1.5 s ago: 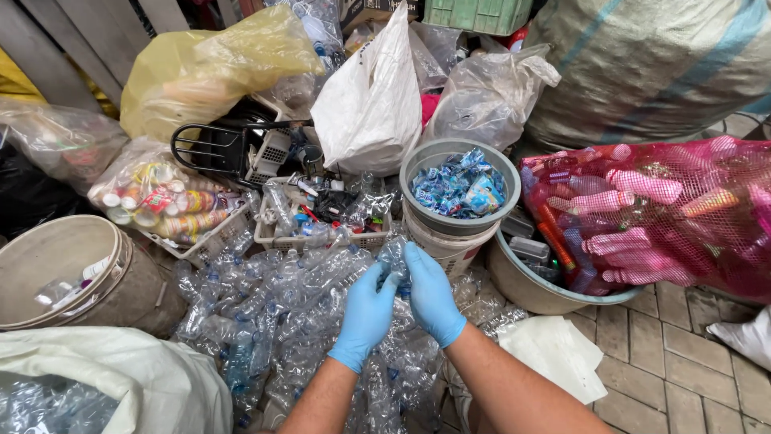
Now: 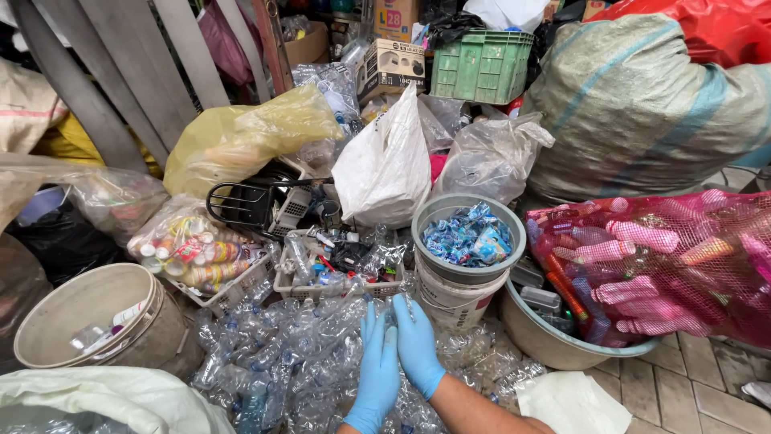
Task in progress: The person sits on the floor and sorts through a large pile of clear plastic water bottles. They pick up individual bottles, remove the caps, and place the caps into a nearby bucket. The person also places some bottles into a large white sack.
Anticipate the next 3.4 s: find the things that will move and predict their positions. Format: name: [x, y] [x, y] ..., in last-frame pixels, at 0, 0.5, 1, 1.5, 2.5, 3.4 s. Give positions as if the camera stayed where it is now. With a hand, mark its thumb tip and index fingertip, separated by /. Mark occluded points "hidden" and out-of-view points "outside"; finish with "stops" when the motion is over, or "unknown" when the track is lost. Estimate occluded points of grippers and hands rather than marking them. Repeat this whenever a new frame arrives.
clear plastic water bottle: [388, 313] [390, 313] [388, 324] [371, 333] [403, 298] hidden
left hand: [390, 328]/[382, 306] [403, 321]/[394, 292] [413, 332]/[394, 315] [389, 327]/[361, 335] [407, 286]/[421, 299] [421, 316]/[425, 305]
right hand: [398, 298]/[393, 316] [393, 288]/[398, 319] [391, 300]/[407, 328] [380, 316]/[387, 342] [412, 293]/[403, 304] [425, 310]/[405, 303]

